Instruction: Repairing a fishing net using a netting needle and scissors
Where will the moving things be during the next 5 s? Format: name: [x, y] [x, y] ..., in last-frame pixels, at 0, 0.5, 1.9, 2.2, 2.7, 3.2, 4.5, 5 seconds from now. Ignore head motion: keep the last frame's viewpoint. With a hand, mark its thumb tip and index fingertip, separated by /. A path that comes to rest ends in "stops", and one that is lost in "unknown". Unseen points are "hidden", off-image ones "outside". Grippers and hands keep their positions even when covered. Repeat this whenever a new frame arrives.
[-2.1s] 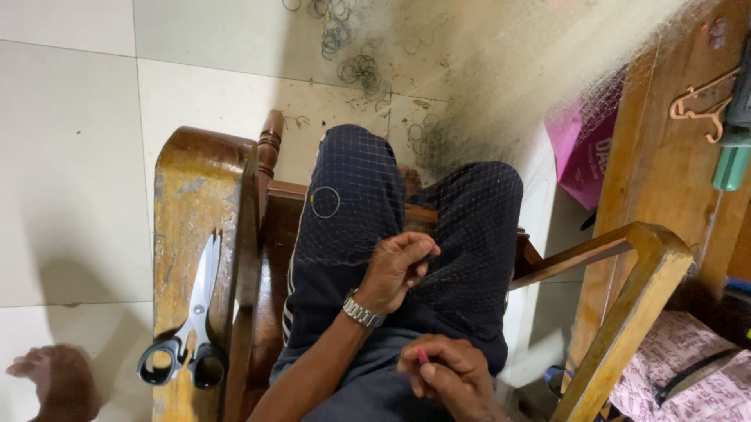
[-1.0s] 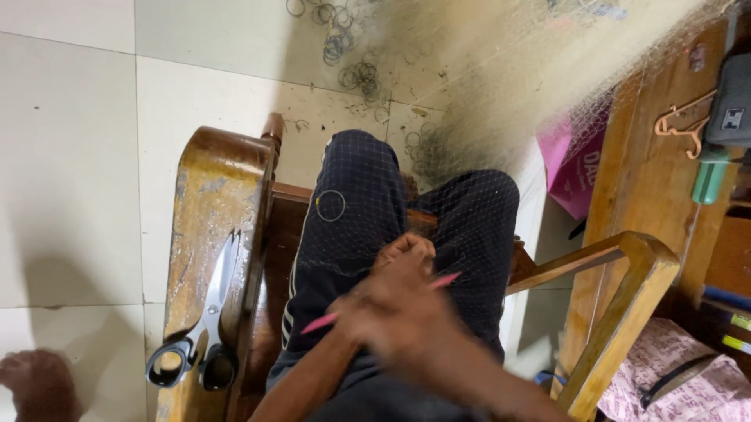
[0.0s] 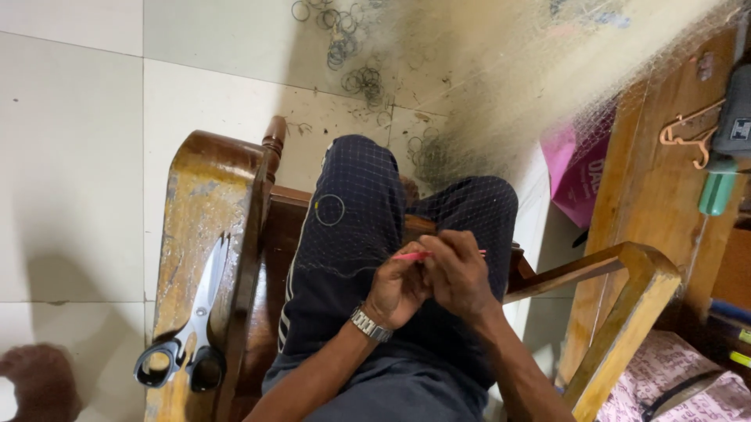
pink netting needle: [432, 254] [372, 356] [381, 340] [397, 347] stops
black-handled scissors: [197, 319] [197, 319] [197, 319] [197, 319] [244, 336] [408, 284] [446, 331] [508, 279]
translucent fishing net: [493, 108] [507, 115] [488, 121] [483, 116] [527, 120] [536, 124] [499, 111] [487, 109]
left hand: [419, 251]/[418, 261] [412, 249]/[420, 262] [425, 265]/[413, 261] [425, 268]/[414, 263] [425, 266]/[414, 259] [403, 237]/[410, 249] [423, 260]/[429, 268] [424, 270]/[421, 263]
right hand: [425, 255]/[423, 243] [362, 385]/[353, 375] [375, 372]/[364, 353] outside outside/[263, 387] [423, 330]/[417, 337] [428, 368]/[432, 334] [460, 303]/[481, 278]

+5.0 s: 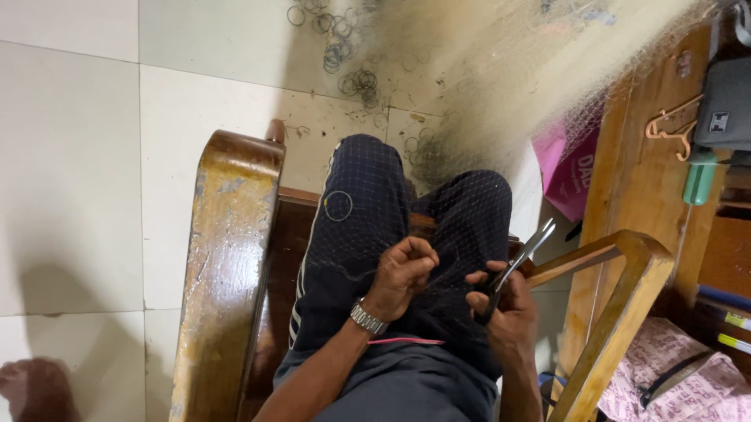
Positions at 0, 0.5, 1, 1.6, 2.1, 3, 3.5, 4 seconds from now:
black-handled scissors: [512, 268] [488, 279] [485, 282] [489, 293] [477, 287] [468, 282] [502, 311] [658, 301]
translucent fishing net: [488, 105] [486, 104] [486, 106] [488, 110] [483, 112] [490, 113] [498, 116] [514, 123]
right hand: [469, 293]/[488, 269] [456, 306]/[469, 279] [455, 312]/[465, 284] [513, 332]/[498, 292] [500, 321]/[492, 293] [482, 320]/[482, 293] [513, 347]/[519, 327] [641, 323]/[648, 308]

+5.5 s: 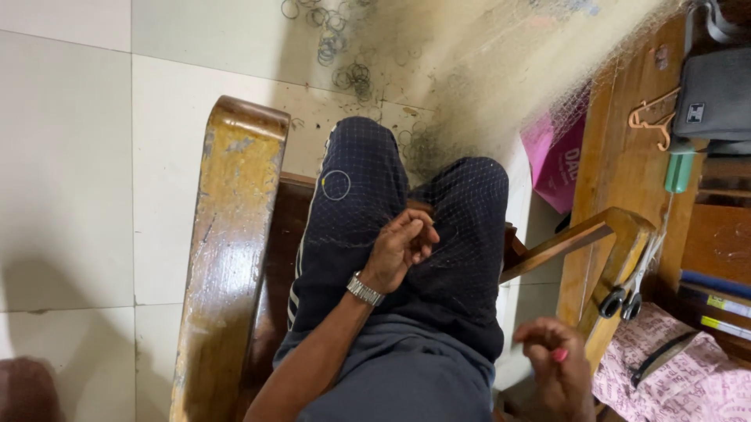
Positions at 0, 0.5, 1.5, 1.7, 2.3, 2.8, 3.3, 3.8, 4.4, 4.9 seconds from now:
pink netting needle: [559, 355] [479, 249] [422, 224] [417, 249] [451, 302] [445, 302] [398, 323] [414, 291] [457, 245] [440, 223]
translucent fishing net: [481, 96] [468, 87] [491, 88] [502, 91] [503, 92] [496, 89] [495, 90] [493, 86] stops
left hand: [422, 224]/[428, 225] [411, 220]/[431, 224] [429, 238]/[430, 234] [427, 234]/[426, 234] [433, 239]/[429, 243] [428, 235]/[423, 238] [426, 234]/[421, 238] [422, 232]/[417, 236] stops
right hand: [535, 347]/[527, 331] [490, 258]/[480, 257] [423, 230]/[422, 218] [419, 245]/[416, 246] [445, 298]/[446, 295] [436, 298]/[439, 295] [390, 321]/[389, 316] [439, 283]/[422, 274] [466, 250]/[461, 239] [446, 231]/[447, 216]

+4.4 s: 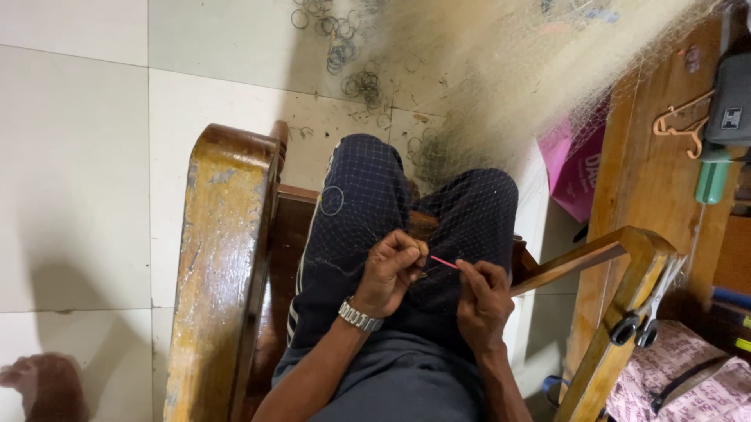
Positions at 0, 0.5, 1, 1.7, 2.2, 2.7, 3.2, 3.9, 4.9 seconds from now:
pink netting needle: [455, 267] [436, 245] [420, 243] [394, 338] [385, 358] [377, 360] [363, 358] [448, 239] [451, 252]
right hand: [466, 272]/[461, 260] [444, 253]/[444, 238] [416, 243]/[421, 240] [394, 361]/[379, 355] [384, 388]/[372, 382] [376, 386]/[364, 380] [358, 383]/[345, 376] [467, 236]/[452, 234] [438, 248]/[441, 247]

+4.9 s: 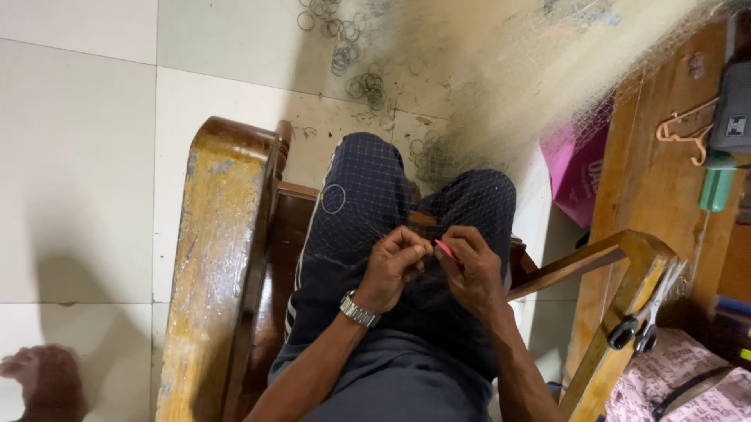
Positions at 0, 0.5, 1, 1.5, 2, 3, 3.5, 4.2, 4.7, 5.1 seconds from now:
pink netting needle: [448, 252] [445, 249] [407, 311] [339, 233] [445, 218] [457, 249] [463, 251] [440, 251] [426, 293] [431, 344]
translucent fishing net: [493, 105] [501, 109] [503, 113] [499, 110] [492, 107] [493, 107] [533, 126] [537, 129] [541, 131] [547, 136]
left hand: [424, 250]/[422, 250] [424, 248]/[421, 248] [417, 257]/[411, 259] [416, 263]/[416, 259] [416, 257]/[413, 252] [416, 245]/[414, 244] [424, 250]/[421, 248] [425, 256]/[423, 254] stops
right hand: [436, 248]/[439, 247] [436, 247]/[438, 247] [423, 310]/[410, 301] [369, 252]/[344, 230] [465, 223]/[452, 213] [458, 261]/[456, 248] [474, 259]/[469, 254] [446, 256]/[440, 244] [424, 324]/[398, 306] [433, 361]/[405, 350]

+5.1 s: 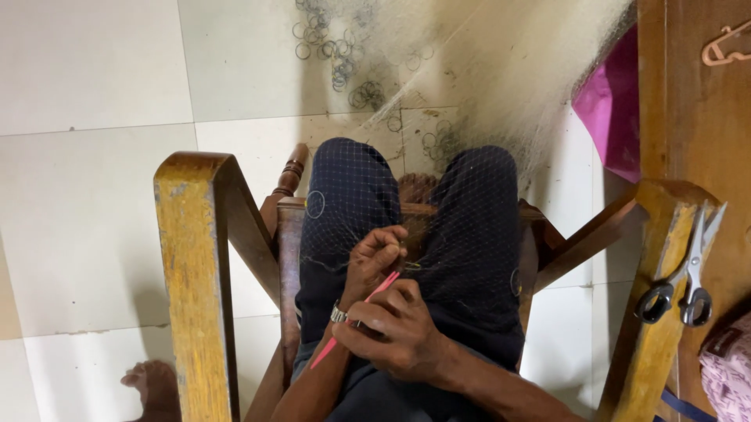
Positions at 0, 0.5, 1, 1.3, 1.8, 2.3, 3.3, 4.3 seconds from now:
pink netting needle: [356, 319] [342, 333] [323, 360] [317, 351] [336, 327] [324, 328] [411, 163] [430, 238]
translucent fishing net: [495, 96] [502, 100] [506, 103] [498, 103] [498, 101] [499, 102] [487, 66] [498, 85]
left hand: [396, 248]/[393, 248] [394, 247]/[390, 248] [391, 245]/[388, 246] [391, 244]/[387, 245] [388, 243]/[385, 245] [385, 243]/[383, 243] [387, 238]/[383, 239] [405, 226]/[400, 228]
right hand: [353, 334]/[333, 327] [357, 340]/[332, 320] [341, 349]/[321, 344] [344, 348]/[315, 330] [320, 332]/[302, 329] [312, 333]/[295, 334] [415, 157]/[416, 133] [430, 233]/[427, 233]

